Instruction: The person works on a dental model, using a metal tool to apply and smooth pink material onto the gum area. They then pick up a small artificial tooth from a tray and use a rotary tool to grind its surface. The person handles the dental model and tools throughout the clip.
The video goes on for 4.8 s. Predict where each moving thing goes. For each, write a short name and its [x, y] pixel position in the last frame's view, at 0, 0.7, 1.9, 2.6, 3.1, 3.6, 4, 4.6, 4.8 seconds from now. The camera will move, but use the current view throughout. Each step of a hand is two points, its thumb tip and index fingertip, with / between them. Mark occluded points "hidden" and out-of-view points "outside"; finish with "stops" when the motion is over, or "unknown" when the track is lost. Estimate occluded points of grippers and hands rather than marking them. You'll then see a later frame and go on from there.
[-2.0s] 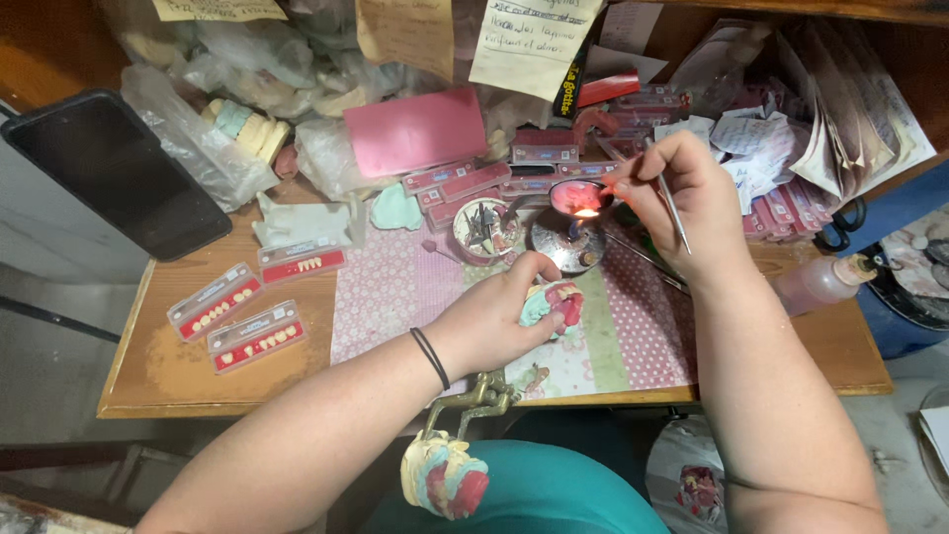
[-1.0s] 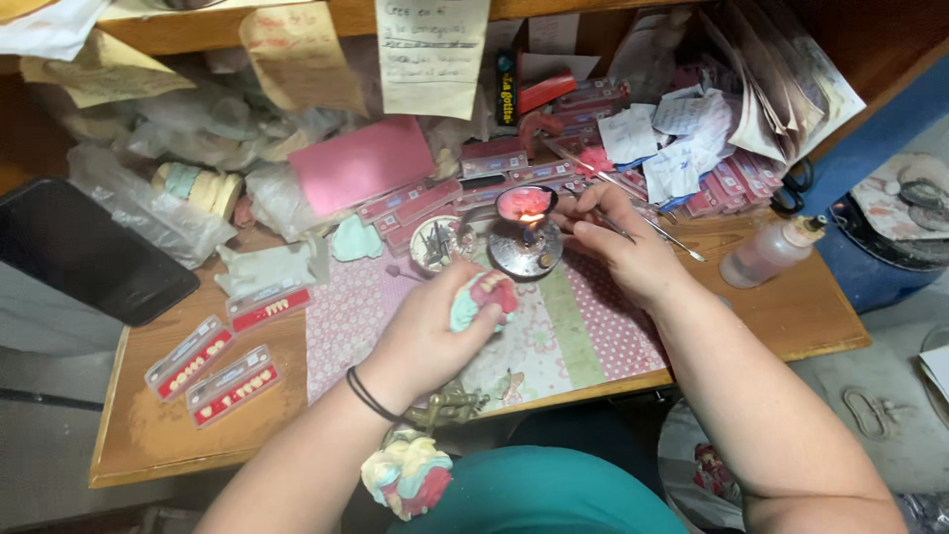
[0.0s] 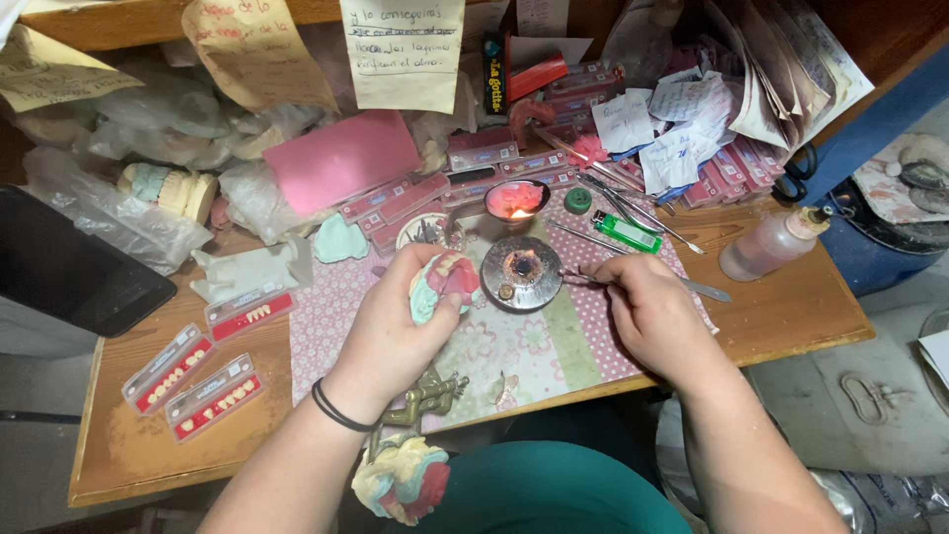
dental casts with pink wax on a hinged brass articulator: [443, 288] [451, 292] [463, 303] [462, 302] [462, 303] [462, 302] [462, 300] [451, 303] [445, 304]
translucent squeeze bottle torch with brass nozzle: [771, 245] [780, 243] [517, 345] [515, 343] [514, 348] [529, 340] [565, 325] [788, 243] [786, 242]
left hand: [456, 299]/[450, 255] [468, 303]/[452, 260] [477, 323]/[444, 240] [474, 325]/[445, 240] [478, 322]/[445, 240] [475, 319]/[446, 241] [476, 316]/[446, 243] [470, 316]/[450, 258] [462, 314]/[454, 270]
right hand: [611, 290]/[596, 277] [733, 257]/[791, 241] [508, 373]/[527, 312] [505, 372]/[522, 312] [503, 384]/[520, 316] [517, 377]/[541, 306] [555, 362]/[582, 303] [773, 254]/[804, 230] [792, 256]/[851, 232]

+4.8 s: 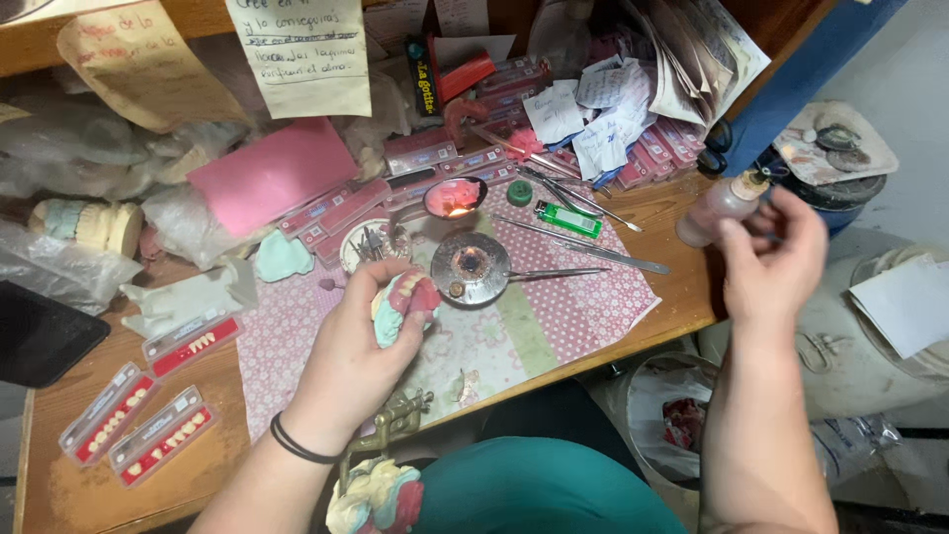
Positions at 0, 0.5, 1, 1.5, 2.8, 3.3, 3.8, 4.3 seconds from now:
long flat metal wax knife: [590, 248] [570, 237] [583, 236] [536, 232] [418, 303] [416, 306] stops
left hand: [420, 313]/[408, 271] [416, 314]/[399, 269] [419, 314]/[400, 269] [417, 314]/[401, 267] [414, 324]/[400, 264] stops
right hand: [727, 221]/[775, 193] [608, 255]/[610, 247] [641, 253]/[631, 244] [577, 269]/[557, 259] [417, 315]/[463, 324] [412, 316]/[450, 332] [413, 312]/[451, 337] [413, 314]/[450, 346]

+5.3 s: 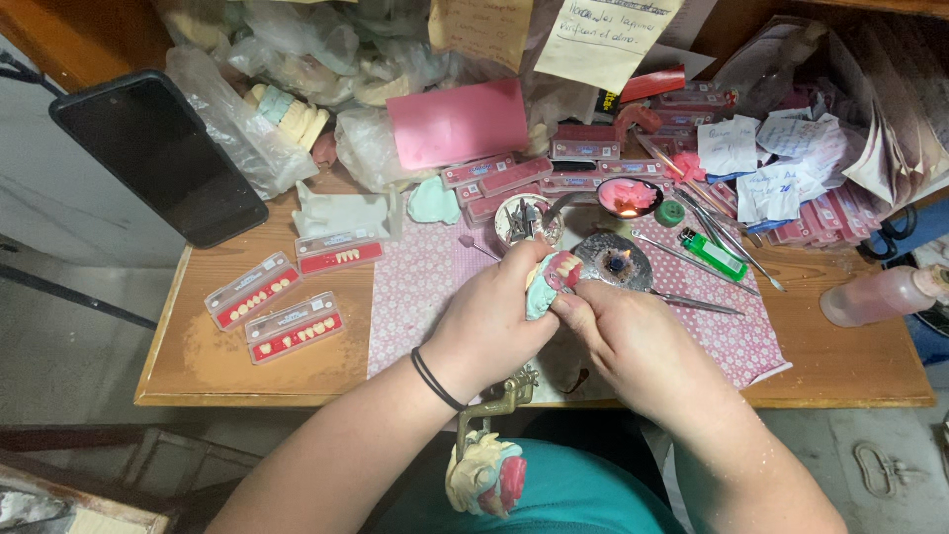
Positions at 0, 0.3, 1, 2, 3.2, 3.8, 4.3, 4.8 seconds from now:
right hand: [562, 297]/[583, 328] [558, 300]/[582, 334] [558, 296]/[582, 335] [564, 298]/[587, 333] [572, 297]/[607, 315] [574, 300]/[602, 318] stops

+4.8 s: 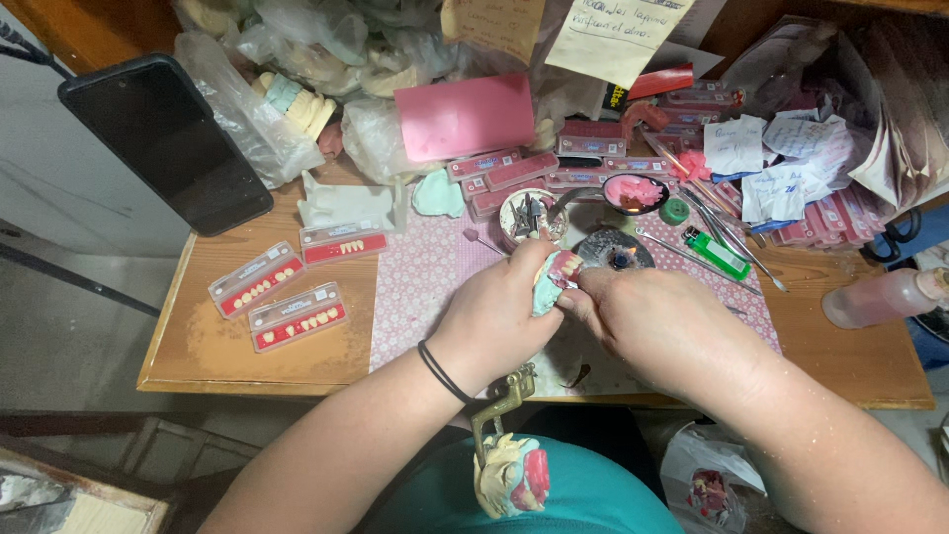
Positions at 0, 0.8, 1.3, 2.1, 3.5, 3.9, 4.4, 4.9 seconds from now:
dental casts with pink wax on a hinged brass articulator: [555, 279] [555, 279] [549, 284] [526, 285] [532, 285] [550, 297] [497, 343] [560, 349]
long flat metal wax knife: [571, 279] hidden hidden [803, 327] [757, 310] [729, 285] [741, 296] [741, 296]
left hand: [556, 306]/[552, 254] [555, 307]/[557, 253] [551, 309]/[552, 253] [539, 299]/[534, 261] [548, 300]/[547, 252] [559, 315]/[561, 269] [527, 234]/[514, 197] [558, 305]/[569, 221]
right hand: [570, 290]/[601, 316] [570, 295]/[583, 333] [689, 308]/[727, 349] [778, 323]/[788, 325] [762, 322]/[757, 304] [753, 300]/[760, 307] [493, 437]/[525, 354] [584, 440]/[540, 320]

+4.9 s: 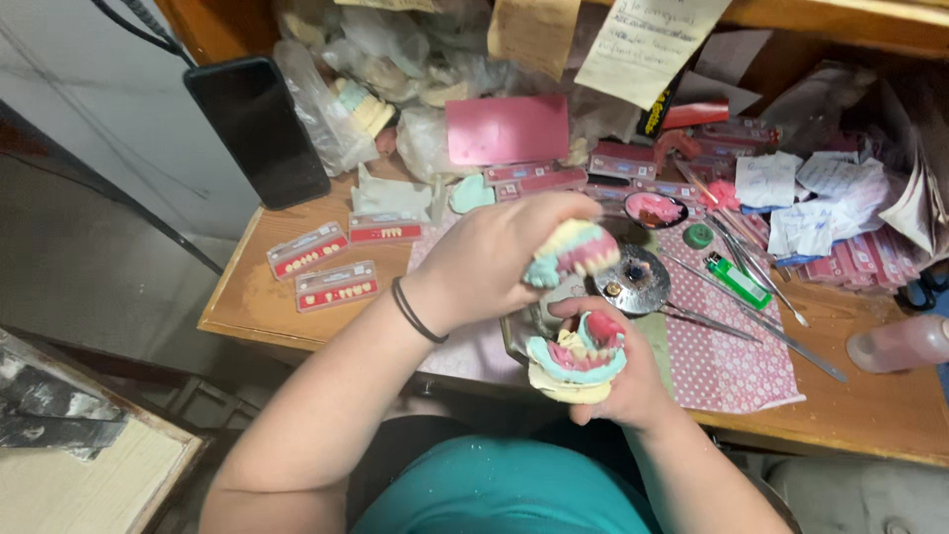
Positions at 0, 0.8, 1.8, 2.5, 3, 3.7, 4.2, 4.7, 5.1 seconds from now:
dental casts with pink wax on a hinged brass articulator: [571, 334] [565, 325] [555, 322] [552, 337] [555, 344] [565, 328] [572, 331] [567, 329] [558, 323]
left hand: [573, 293]/[589, 213] [557, 243]/[563, 188] [559, 231]/[558, 182] [548, 251]/[570, 191] [543, 252]/[565, 199] [545, 258]/[584, 218] [558, 309]/[608, 278] [555, 390]/[588, 273] [554, 371]/[579, 271]
right hand: [583, 418]/[558, 312] [566, 403]/[560, 316] [563, 386]/[558, 322] [581, 398]/[565, 345] [590, 400]/[569, 347] [595, 382]/[573, 338] [595, 403]/[561, 309] [584, 380]/[568, 303] [574, 377]/[567, 291]

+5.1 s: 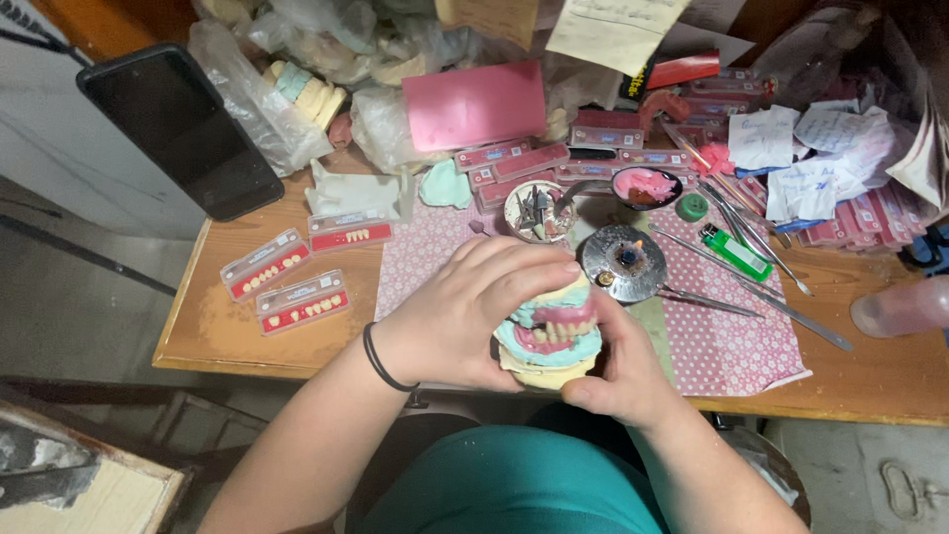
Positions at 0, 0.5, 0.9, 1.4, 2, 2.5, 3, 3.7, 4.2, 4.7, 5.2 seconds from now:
dental casts with pink wax on a hinged brass articulator: [550, 329] [548, 323] [544, 323] [537, 307] [538, 312] [529, 318] [512, 310] [510, 299] stops
left hand: [550, 384]/[570, 275] [531, 365]/[573, 271] [552, 375]/[554, 278] [532, 362]/[548, 259] [538, 373]/[562, 288] [514, 338]/[545, 286] [466, 279]/[472, 211] [476, 289]/[482, 222] stops
right hand: [572, 390]/[557, 287] [533, 384]/[564, 315] [542, 397]/[554, 316] [570, 337]/[558, 276] [544, 362]/[550, 274] [539, 359]/[540, 273] [537, 365]/[547, 269] [525, 356]/[529, 339] stops

